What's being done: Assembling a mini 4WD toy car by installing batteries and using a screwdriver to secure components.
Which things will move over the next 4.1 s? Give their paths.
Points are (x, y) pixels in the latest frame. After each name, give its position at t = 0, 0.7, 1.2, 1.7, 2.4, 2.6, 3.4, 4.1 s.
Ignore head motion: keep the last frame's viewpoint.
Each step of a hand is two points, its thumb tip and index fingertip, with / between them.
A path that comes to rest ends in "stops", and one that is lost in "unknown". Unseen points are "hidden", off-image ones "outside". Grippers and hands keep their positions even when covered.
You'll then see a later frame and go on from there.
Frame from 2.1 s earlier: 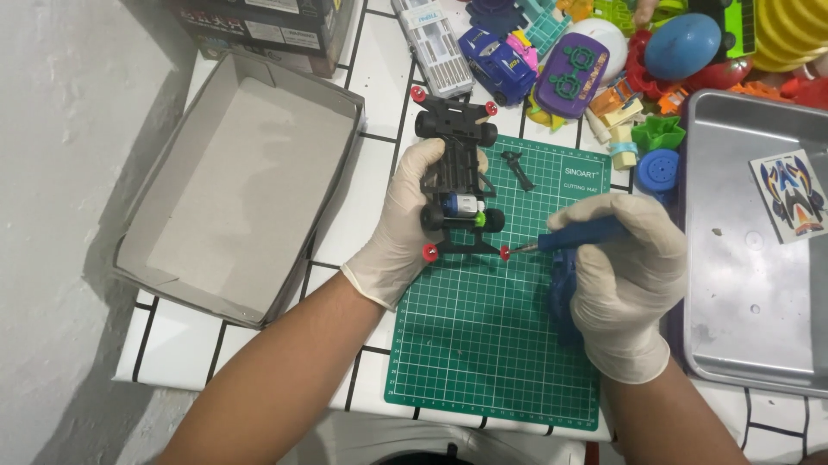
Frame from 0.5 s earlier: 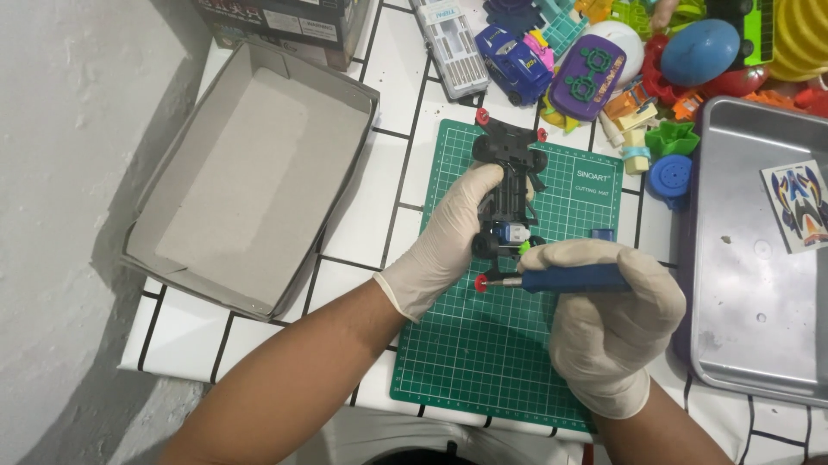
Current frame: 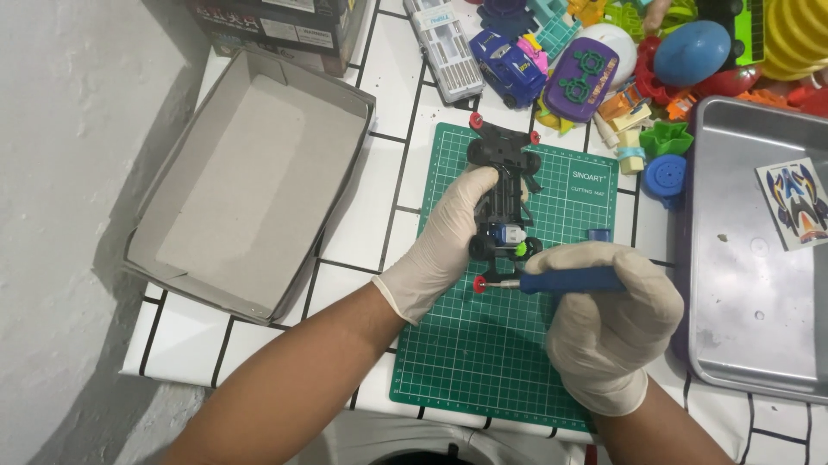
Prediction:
blue-handled screwdriver: (563, 280) (560, 282) (561, 287) (561, 286) (562, 291) (559, 288) (559, 291) (755, 173)
left hand: (501, 183)/(527, 198) (516, 205)/(527, 202) (508, 192)/(528, 204) (502, 184)/(528, 198) (501, 178)/(525, 196) (507, 190)/(528, 200) (507, 193)/(528, 201) (508, 179)/(528, 193)
right hand: (581, 293)/(626, 265) (582, 300)/(621, 265) (566, 299)/(621, 272) (577, 299)/(624, 266) (566, 297)/(628, 276) (573, 297)/(618, 272) (551, 294)/(622, 280) (745, 196)/(781, 131)

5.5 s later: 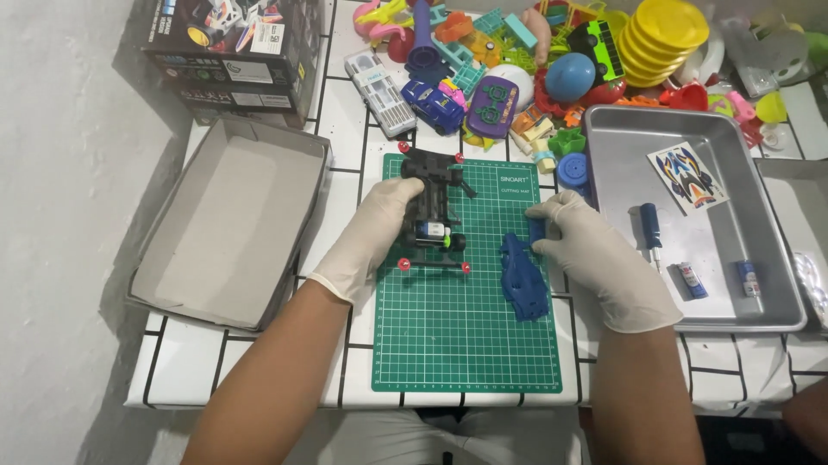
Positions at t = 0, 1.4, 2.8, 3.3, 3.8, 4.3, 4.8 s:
black toy car chassis with red rollers: (432, 209) (449, 249) (426, 263) stops
blue toy car body shell: (523, 278) (523, 278) (451, 173) (439, 170) (449, 184) (453, 190) (462, 199)
small blue spoiler: (537, 229) (551, 193) (530, 187) (466, 225) stops
left hand: (431, 187)/(441, 193) (422, 228)/(407, 228) (469, 167)/(448, 141) (444, 165)/(433, 142) (447, 177)/(436, 149) (454, 186)/(444, 159) (469, 201)/(461, 168)
right hand: (537, 246)/(529, 215) (530, 200)/(541, 164) (534, 184)/(538, 172) (473, 223)/(482, 204) (473, 218)/(489, 201) (473, 215)/(489, 202) (466, 221)/(474, 175)

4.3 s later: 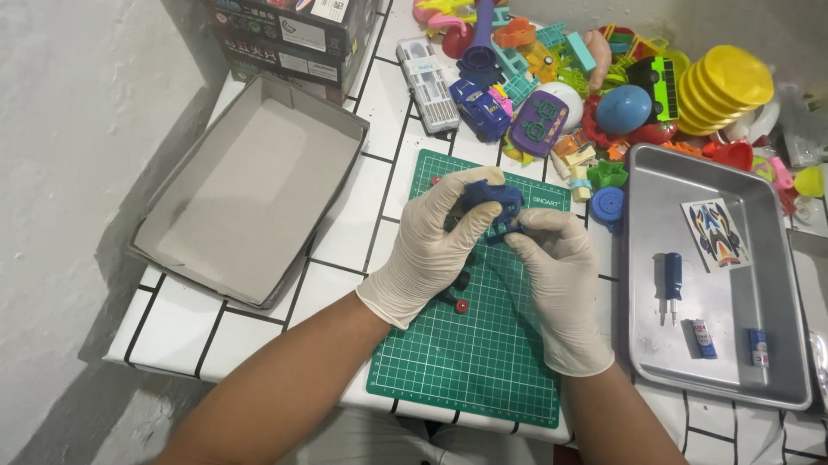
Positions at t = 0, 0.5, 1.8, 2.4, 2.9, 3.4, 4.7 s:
black toy car chassis with red rollers: (459, 274) (459, 274) (459, 274) (459, 274) (459, 274) (447, 243) (452, 245)
blue toy car body shell: (492, 203) (495, 212) (538, 220) (531, 170) (550, 196) (586, 196) (484, 144)
small blue spoiler: (501, 235) (504, 241) (523, 241) (523, 223) (532, 245) (618, 234) (477, 204)
left hand: (500, 200)/(496, 170) (514, 219)/(514, 183) (528, 227)/(534, 209) (529, 230)/(511, 156) (533, 248)/(524, 178) (447, 215)/(430, 178) (468, 176)/(460, 157)
right hand: (503, 232)/(524, 221) (497, 237)/(515, 191) (531, 243)/(547, 220) (506, 240)/(586, 167) (507, 243)/(579, 183) (643, 248)/(590, 175) (496, 351)/(531, 292)

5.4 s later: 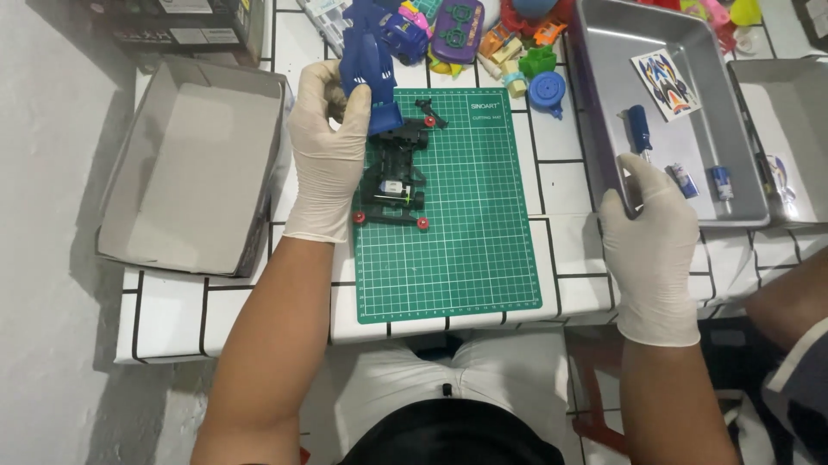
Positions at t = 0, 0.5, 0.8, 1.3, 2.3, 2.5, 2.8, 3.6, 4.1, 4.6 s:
blue toy car body shell: (367, 62) (371, 68) (364, 70) (333, 58) (400, 20) (400, 16) (400, 25) (394, 27) (440, 30) (455, 53)
small blue spoiler: (384, 120) (383, 122) (383, 121) (368, 109) (416, 102) (417, 101) (424, 100) (418, 111) (447, 96) (488, 106)
left hand: (361, 90)/(352, 70) (359, 91)/(355, 78) (360, 90)/(355, 76) (339, 80)/(335, 65) (399, 80)/(382, 79) (399, 79)/(384, 77) (418, 86)/(400, 81) (434, 104)/(414, 93) (389, 72)/(382, 56) (382, 121)/(373, 101)
right hand: (620, 195)/(623, 157) (581, 206)/(595, 172) (583, 214)/(597, 177) (477, 223)/(495, 163) (431, 107)/(456, 41) (431, 108)/(443, 57) (434, 110)/(435, 66) (414, 154)/(419, 83) (434, 96)/(461, 29) (473, 121)/(492, 75)

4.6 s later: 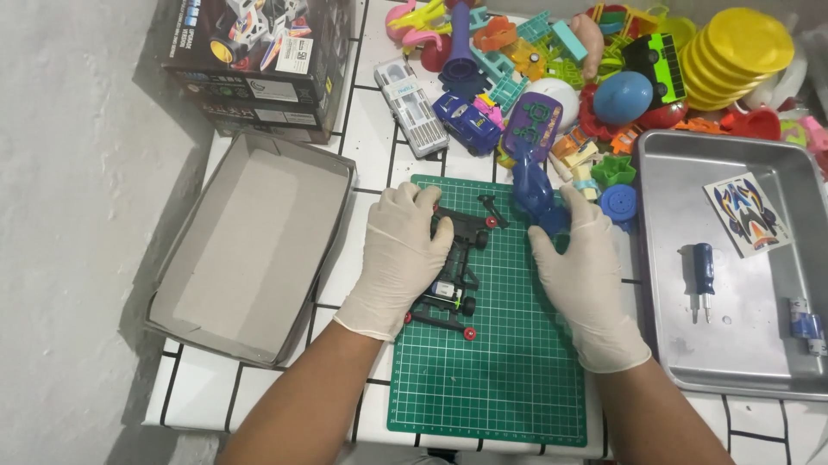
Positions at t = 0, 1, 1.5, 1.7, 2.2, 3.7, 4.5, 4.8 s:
blue toy car body shell: (534, 185) (543, 208) stops
small blue spoiler: (555, 222) hidden hidden hidden hidden (566, 243) stops
black plastic battery clip: (493, 209) (497, 210) (508, 222) (499, 243) (496, 236) (463, 259) stops
left hand: (443, 223)/(437, 200) (449, 248)/(448, 217) (454, 242)/(452, 215) (457, 235)/(457, 196) (493, 238)/(493, 220) (455, 230)/(461, 216) stops
right hand: (537, 235)/(565, 193) (507, 241)/(501, 230) (532, 227)/(509, 221) (518, 235)/(502, 239) (533, 237)/(518, 235) (463, 269)/(470, 252) stops

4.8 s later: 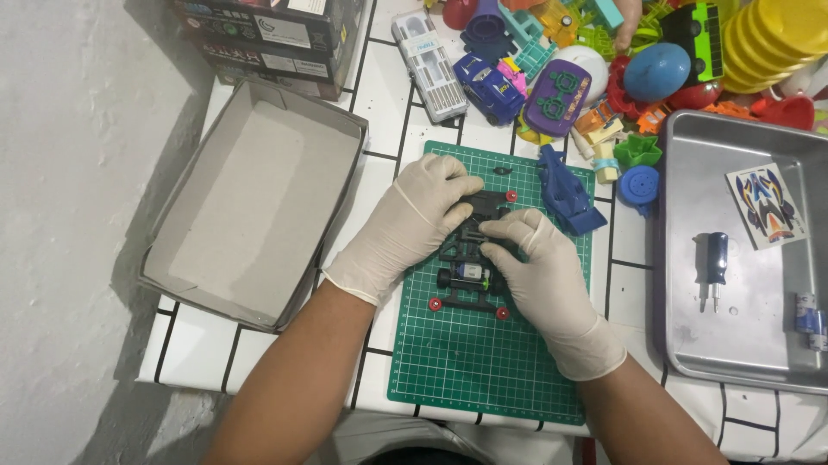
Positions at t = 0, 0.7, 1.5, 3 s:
blue toy car body shell: (568, 192) (568, 192) (568, 192) (581, 205)
left hand: (474, 203)/(482, 187) (473, 204)/(481, 189) (471, 204)/(481, 191) (471, 216)/(461, 187)
right hand: (483, 244)/(483, 231) (496, 245)/(488, 230) (477, 243)/(475, 232) (571, 235)/(601, 184)

